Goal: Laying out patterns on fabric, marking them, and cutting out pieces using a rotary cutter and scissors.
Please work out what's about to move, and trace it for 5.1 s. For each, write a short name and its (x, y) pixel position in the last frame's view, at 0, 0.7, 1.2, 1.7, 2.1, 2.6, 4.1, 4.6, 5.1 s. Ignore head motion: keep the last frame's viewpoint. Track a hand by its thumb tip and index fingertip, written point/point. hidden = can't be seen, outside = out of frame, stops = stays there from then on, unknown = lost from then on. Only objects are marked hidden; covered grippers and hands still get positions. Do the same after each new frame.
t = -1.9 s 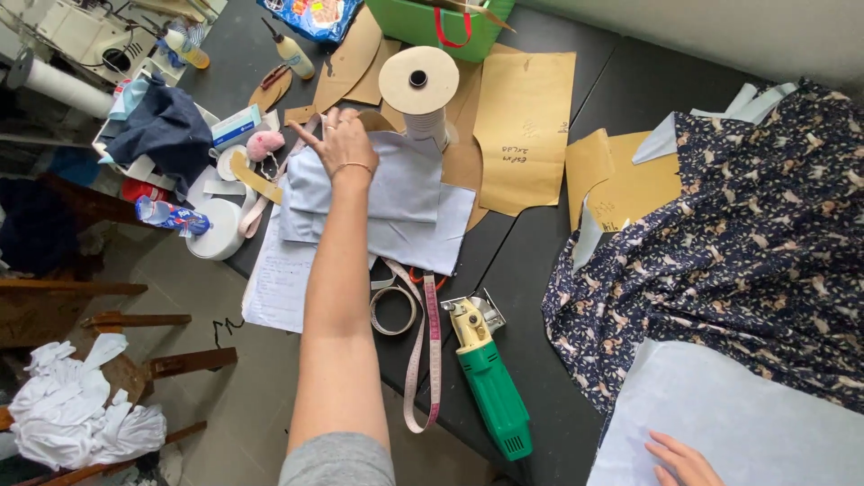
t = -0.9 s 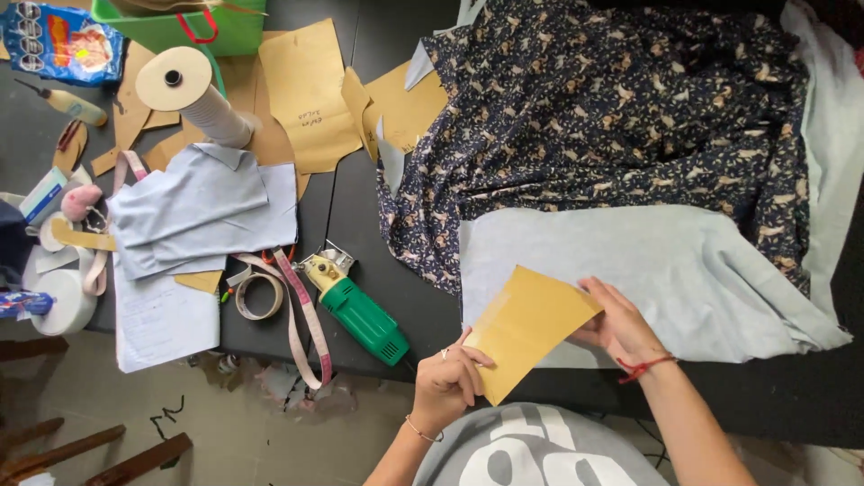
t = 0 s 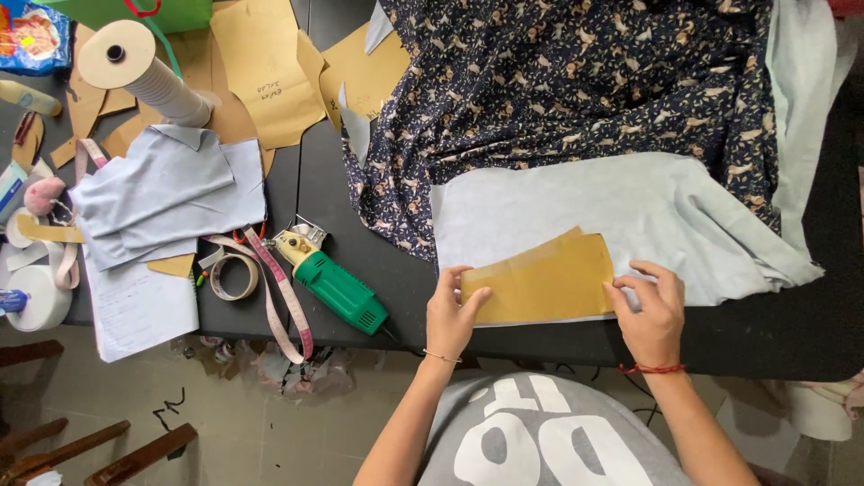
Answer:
yellow paper sleeve pattern: (540, 281) (528, 239) stops
left hand: (487, 292)/(468, 271) (477, 264)/(453, 245) (480, 262)/(485, 232) (445, 121)/(408, 85) (405, 101)/(399, 103) (440, 83)/(413, 64) (420, 87)/(409, 65) (425, 68)/(434, 71) (441, 163)/(433, 137)
right hand: (610, 282)/(619, 284) (588, 198)/(608, 193) (578, 200)/(579, 198) (598, 106)/(599, 88) (611, 84)/(607, 80) (615, 78)/(618, 79) (587, 104)/(585, 93) (569, 109)/(571, 106) (631, 147)/(631, 129)

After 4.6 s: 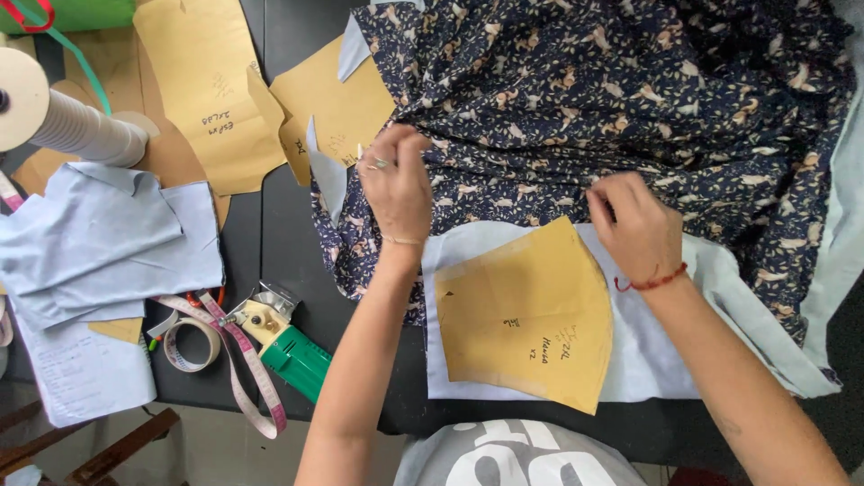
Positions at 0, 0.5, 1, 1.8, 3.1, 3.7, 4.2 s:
yellow paper sleeve pattern: (527, 317) (527, 317) (525, 334) (515, 294) (515, 294) (516, 306) (511, 308)
folded light blue fabric: (635, 324) (635, 324) (638, 335) (634, 287) (638, 306) (628, 298) (628, 298)
left hand: (414, 142)/(425, 146) (431, 242)/(422, 217) (428, 328)/(423, 319) (412, 327)/(406, 314) (452, 405)/(437, 388) (440, 381)/(429, 367) (432, 375)/(420, 376)
right hand: (588, 196)/(592, 194) (656, 246)/(659, 225) (721, 335)/(727, 328) (654, 361)/(666, 363) (631, 394)/(647, 392) (576, 397)/(593, 387) (567, 394)/(586, 377)

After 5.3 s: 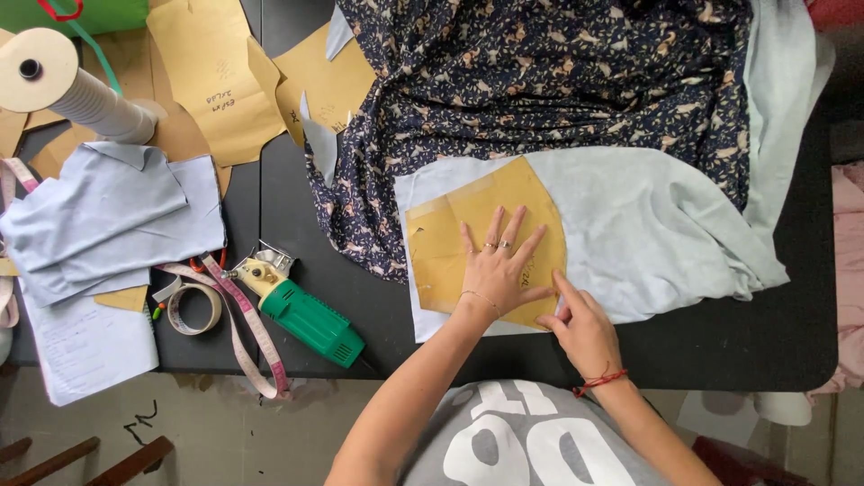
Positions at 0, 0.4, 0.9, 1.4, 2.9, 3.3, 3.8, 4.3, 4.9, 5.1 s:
left hand: (550, 292)/(544, 228) (552, 288)/(541, 205) (548, 281)/(537, 208) (511, 256)/(493, 217) (528, 283)/(501, 228) (528, 280)/(502, 229) (532, 282)/(506, 227) (525, 288)/(504, 233) (503, 309)/(480, 278) (502, 310)/(483, 285)
right hand: (540, 320)/(556, 273) (547, 306)/(566, 263) (550, 285)/(569, 270) (539, 325)/(554, 264) (558, 286)/(568, 285) (554, 286)/(562, 284) (543, 297)/(556, 261) (530, 261)/(523, 168) (435, 266)/(414, 260) (421, 290)/(406, 276)

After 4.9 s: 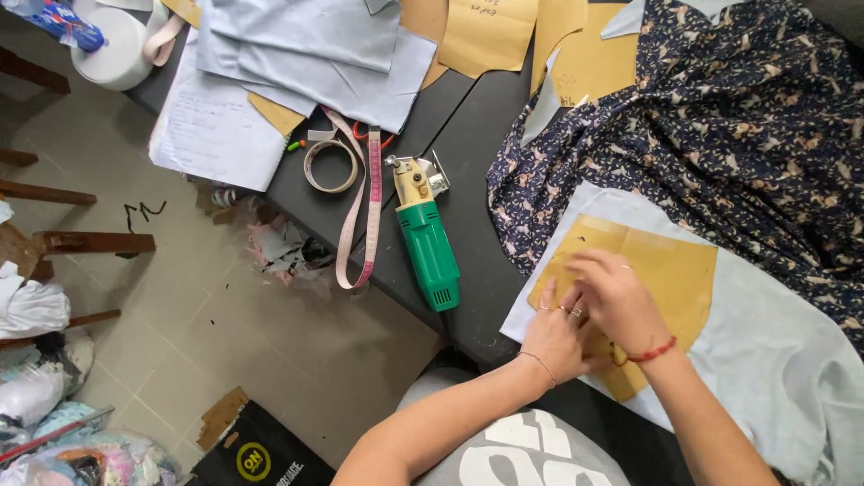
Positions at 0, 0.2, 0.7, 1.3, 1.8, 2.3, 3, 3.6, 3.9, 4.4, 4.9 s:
blue and white pen: hidden hidden hidden hidden hidden (628, 114) (595, 275) (611, 217) (653, 198) (730, 252) (770, 298)
left hand: (610, 361)/(599, 319) (607, 361)/(589, 325) (605, 363)/(580, 337) (598, 346)/(596, 308) (596, 359)/(607, 295) (598, 358)/(610, 296) (606, 361)/(604, 309) (610, 362)/(616, 300) (612, 361)/(623, 293) (614, 363)/(632, 285) (654, 320)/(678, 305)
right hand: (577, 284)/(566, 267) (536, 292)/(534, 272) (507, 275)/(512, 275) (491, 97)/(490, 77) (568, 100)/(586, 104) (671, 94)/(671, 99) (570, 280)/(561, 265) (582, 234)/(581, 233) (619, 200)/(619, 200) (698, 245)/(698, 242) (754, 282)/(759, 275)

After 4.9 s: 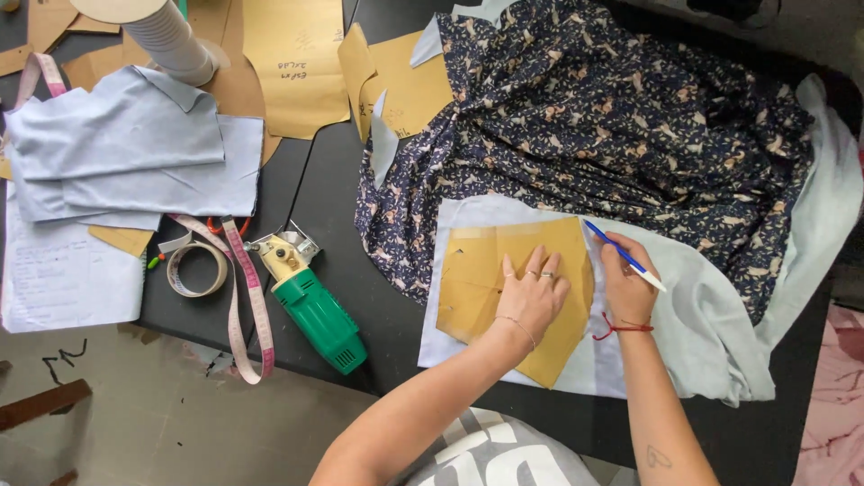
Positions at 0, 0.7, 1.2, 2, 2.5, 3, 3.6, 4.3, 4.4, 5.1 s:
yellow paper sleeve pattern: (516, 294) (516, 294) (516, 294) (516, 294) (516, 294) (516, 294) (481, 279) (293, 178) stops
blue and white pen: (624, 254) (591, 366) (611, 352) (604, 386) (490, 333) (602, 392) (638, 349) (641, 382) stops
green electric rotary cutter: (311, 305) (311, 305) (311, 305) (311, 305) (311, 305) (311, 305) (311, 305) (317, 307) (344, 336) (436, 448)
left hand: (545, 304)/(560, 284) (549, 373)/(589, 282) (560, 347)/(577, 303) (529, 354)/(550, 317) (448, 322)/(454, 319) (433, 320)/(452, 308) (395, 292)/(394, 284) (153, 260)/(118, 244) (152, 263)/(140, 257) (406, 358)/(393, 364)
right hand: (607, 244)/(609, 236) (589, 357)/(595, 343) (608, 354)/(610, 336) (585, 388)/(577, 383) (465, 347)/(456, 343) (578, 399)/(568, 403) (586, 382)/(593, 370) (299, 345)/(320, 297) (314, 368)/(337, 319) (402, 452)/(436, 445)

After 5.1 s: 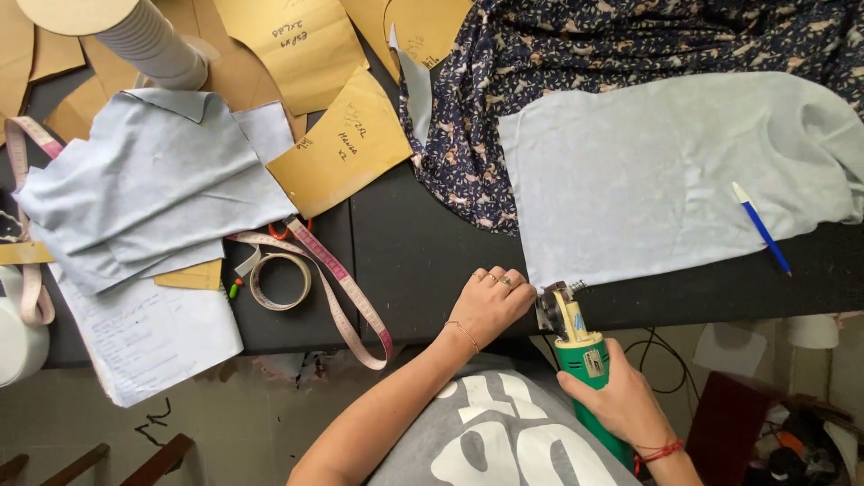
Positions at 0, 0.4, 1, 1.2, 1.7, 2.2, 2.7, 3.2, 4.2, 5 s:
green electric rotary cutter: (583, 362) (580, 342) (558, 267) (553, 240) (556, 208) (697, 375) (705, 335) (727, 278) (743, 154) (739, 50)
left hand: (533, 285)/(523, 296) (529, 288)/(516, 297) (521, 308)/(512, 303) (521, 310)/(512, 306) (493, 266)/(493, 264) (604, 283)/(610, 272) (640, 305)/(657, 276) (640, 297)/(660, 272) (674, 268)/(657, 269) (661, 272)/(646, 279)
right hand: (562, 374)/(587, 357) (554, 351)/(580, 340) (518, 278)/(559, 261) (512, 250)/(555, 234) (514, 225)/(549, 209) (678, 368)/(687, 369) (689, 323)/(694, 319) (693, 270)/(718, 268) (717, 171)/(732, 144) (756, 81)/(714, 29)

